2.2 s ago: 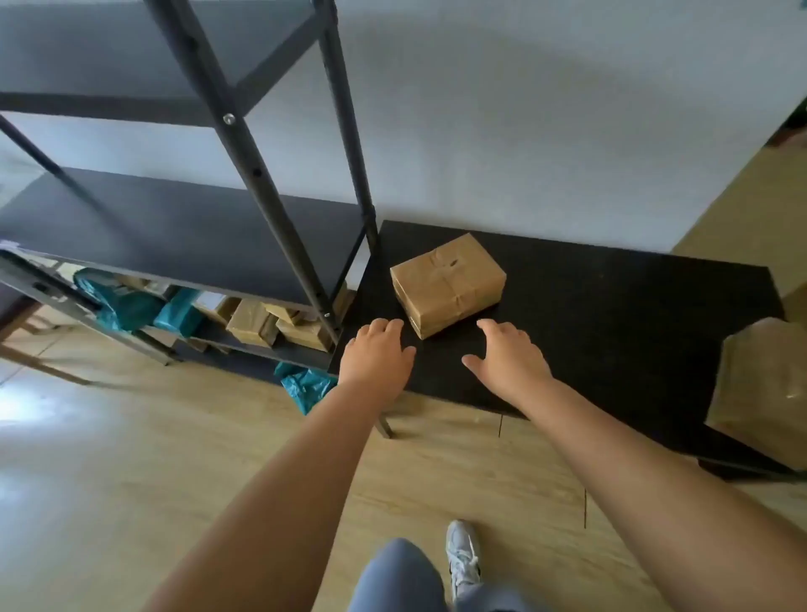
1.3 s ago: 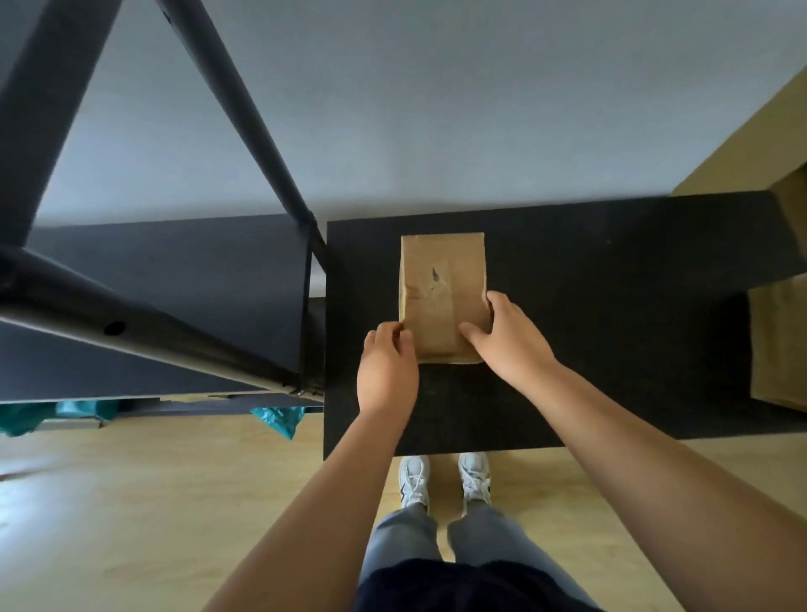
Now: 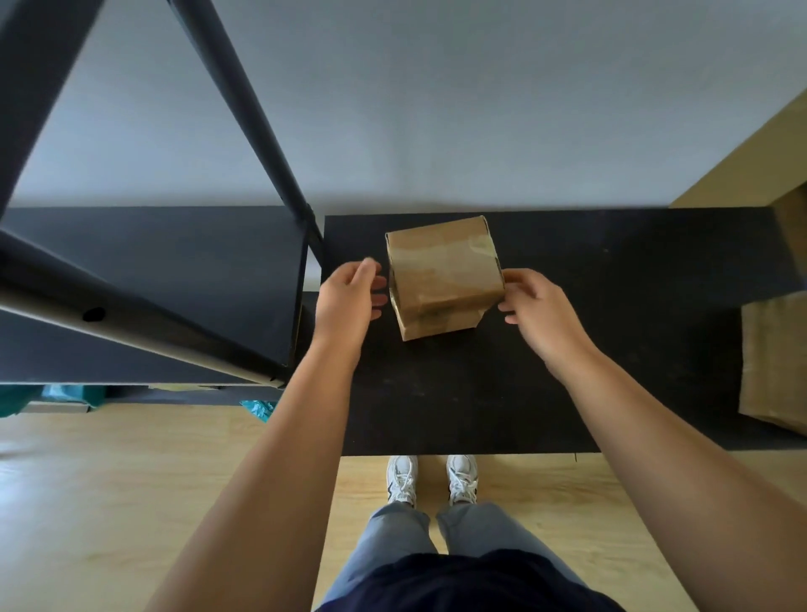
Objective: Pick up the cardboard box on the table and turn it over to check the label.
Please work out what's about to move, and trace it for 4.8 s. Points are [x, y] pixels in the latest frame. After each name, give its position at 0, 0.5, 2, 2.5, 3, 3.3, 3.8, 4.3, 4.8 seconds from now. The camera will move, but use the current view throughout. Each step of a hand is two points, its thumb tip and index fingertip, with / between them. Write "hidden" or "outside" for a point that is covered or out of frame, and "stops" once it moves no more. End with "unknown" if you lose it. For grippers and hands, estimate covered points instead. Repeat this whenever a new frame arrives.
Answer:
cardboard box with shipping label N294: [443, 278] [442, 266] [437, 318] [443, 330] [456, 337] [454, 341] [474, 273] [518, 192] [541, 174]
left hand: [369, 263]/[380, 266] [408, 257]/[383, 237] [405, 309]/[400, 295] [407, 304]/[391, 280] [421, 330]/[403, 319] [424, 338]/[412, 329] [426, 274]/[403, 255] [434, 205]/[405, 163] [436, 204]/[407, 134]
right hand: [509, 283]/[496, 273] [489, 256]/[487, 250] [477, 321]/[484, 282] [492, 317]/[521, 280] [471, 348]/[493, 337] [472, 343]/[481, 342] [506, 260]/[511, 255] [624, 198]/[581, 149] [662, 187]/[612, 140]

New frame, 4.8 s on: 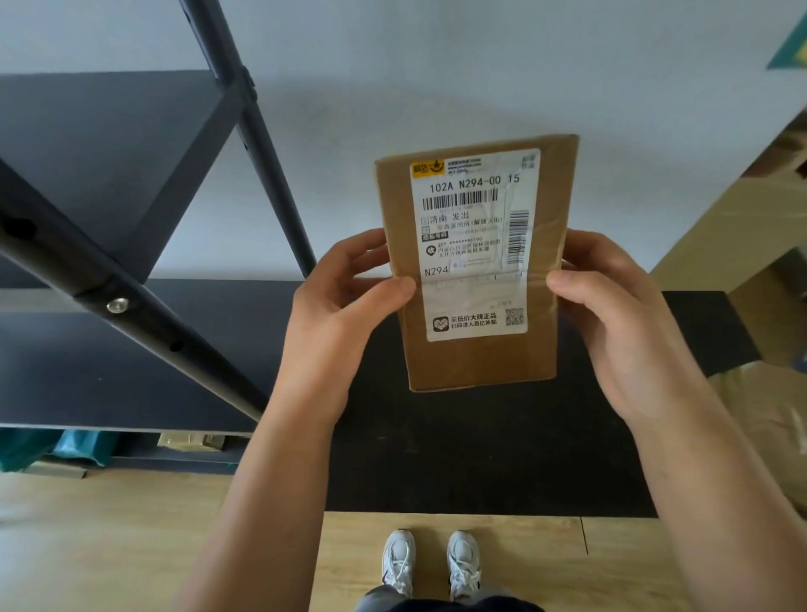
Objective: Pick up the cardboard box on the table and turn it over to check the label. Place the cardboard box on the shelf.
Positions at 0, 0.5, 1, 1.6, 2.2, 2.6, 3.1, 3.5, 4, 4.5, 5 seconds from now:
cardboard box with shipping label N294: [478, 262] [474, 279] [477, 290] [478, 294] [445, 334] [339, 421] [30, 566] outside outside outside outside
left hand: [410, 279]/[395, 236] [407, 263]/[404, 256] [398, 258]/[407, 274] [418, 287]/[413, 270] [376, 398]/[355, 374] outside/[97, 599] outside outside outside outside outside
right hand: [548, 272]/[527, 242] [546, 270]/[521, 269] [554, 266]/[527, 292] [560, 301]/[548, 291] [479, 359]/[489, 339] [215, 589]/[247, 541] outside outside outside outside outside

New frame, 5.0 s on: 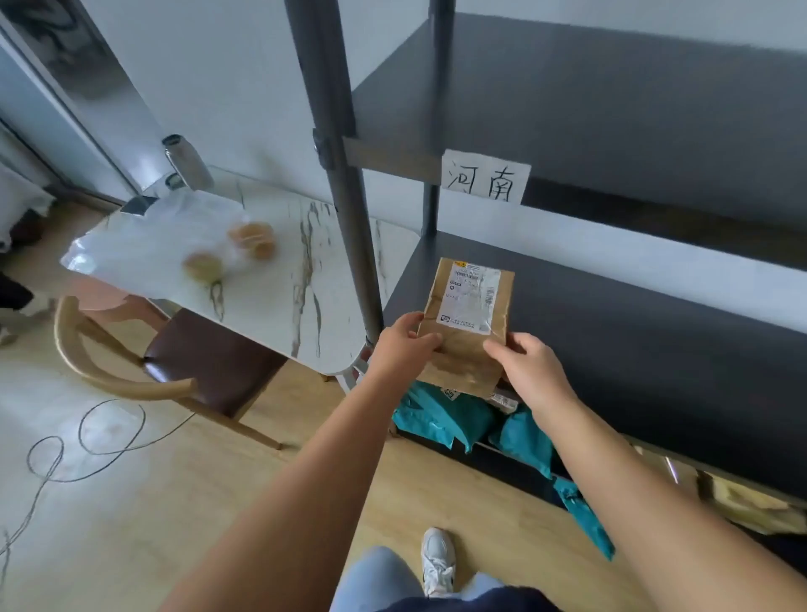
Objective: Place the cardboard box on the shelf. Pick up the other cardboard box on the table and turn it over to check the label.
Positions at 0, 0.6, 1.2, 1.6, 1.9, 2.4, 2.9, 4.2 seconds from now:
cardboard box with shipping label N294: [465, 326] [473, 293] [455, 293] [455, 293] hidden hidden hidden hidden
left hand: [441, 331]/[425, 310] [425, 316]/[430, 292] [636, 474]/[663, 424] outside outside outside unknown
right hand: [487, 337]/[489, 335] [478, 318]/[498, 309] [674, 533]/[704, 523] outside outside unknown

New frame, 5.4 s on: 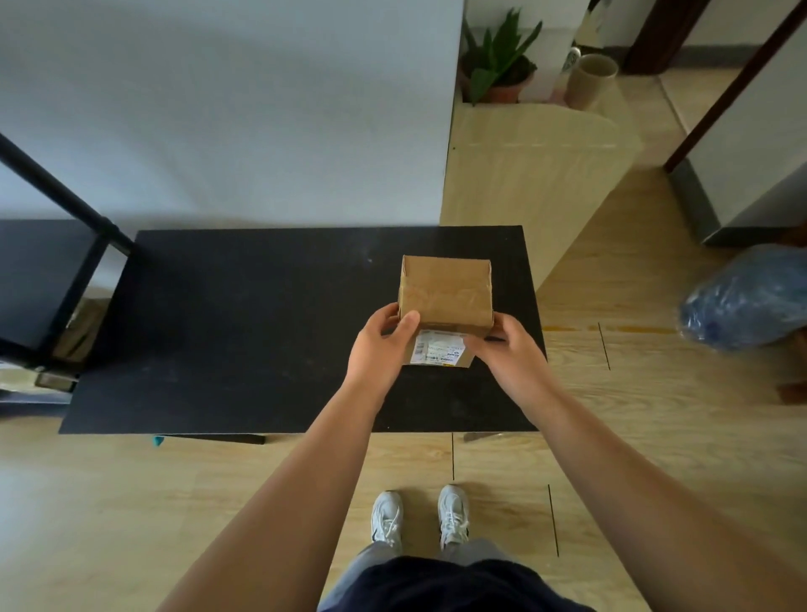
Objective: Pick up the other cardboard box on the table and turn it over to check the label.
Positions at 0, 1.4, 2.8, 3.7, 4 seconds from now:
cardboard box with shipping label G155: [444, 307] [429, 340] [424, 343] [430, 348] [429, 357]
left hand: [414, 308]/[400, 299] [403, 356]/[396, 321] [386, 375]/[394, 341] [393, 348]/[380, 323] [410, 367]/[393, 351]
right hand: [463, 331]/[481, 312] [453, 358]/[480, 323] [467, 383]/[459, 354] [441, 372]/[456, 376] [447, 372]/[461, 356]

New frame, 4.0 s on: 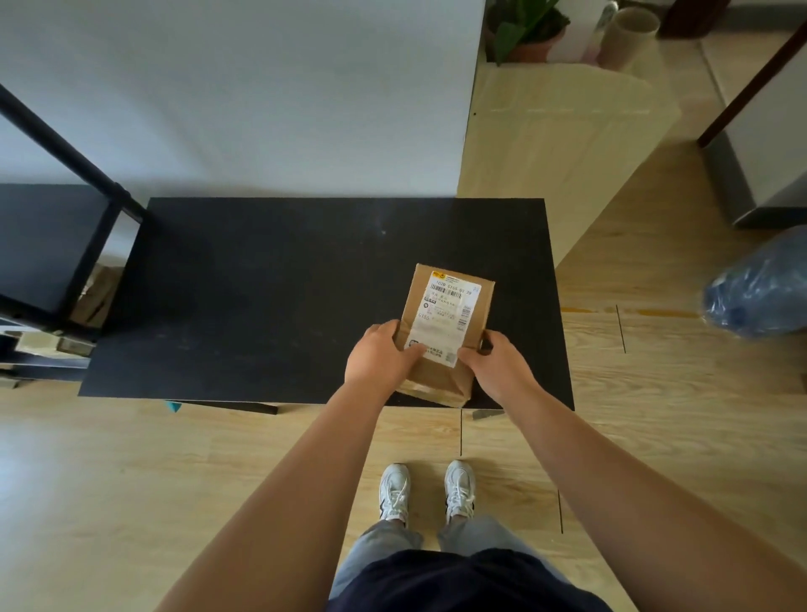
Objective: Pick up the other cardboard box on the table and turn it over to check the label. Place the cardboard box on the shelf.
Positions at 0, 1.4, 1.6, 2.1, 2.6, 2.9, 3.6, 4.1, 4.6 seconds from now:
cardboard box with shipping label G155: [443, 332] [476, 206] [485, 208] [447, 239] [166, 368] outside outside outside outside
left hand: [423, 342]/[405, 325] [372, 210]/[367, 187] [376, 223]/[373, 198] [368, 246]/[366, 220] [83, 394]/[76, 363] outside outside outside outside
right hand: [460, 348]/[475, 332] [542, 263]/[551, 199] [550, 270]/[560, 204] [513, 251]/[508, 218] [216, 361]/[241, 313] outside outside outside outside

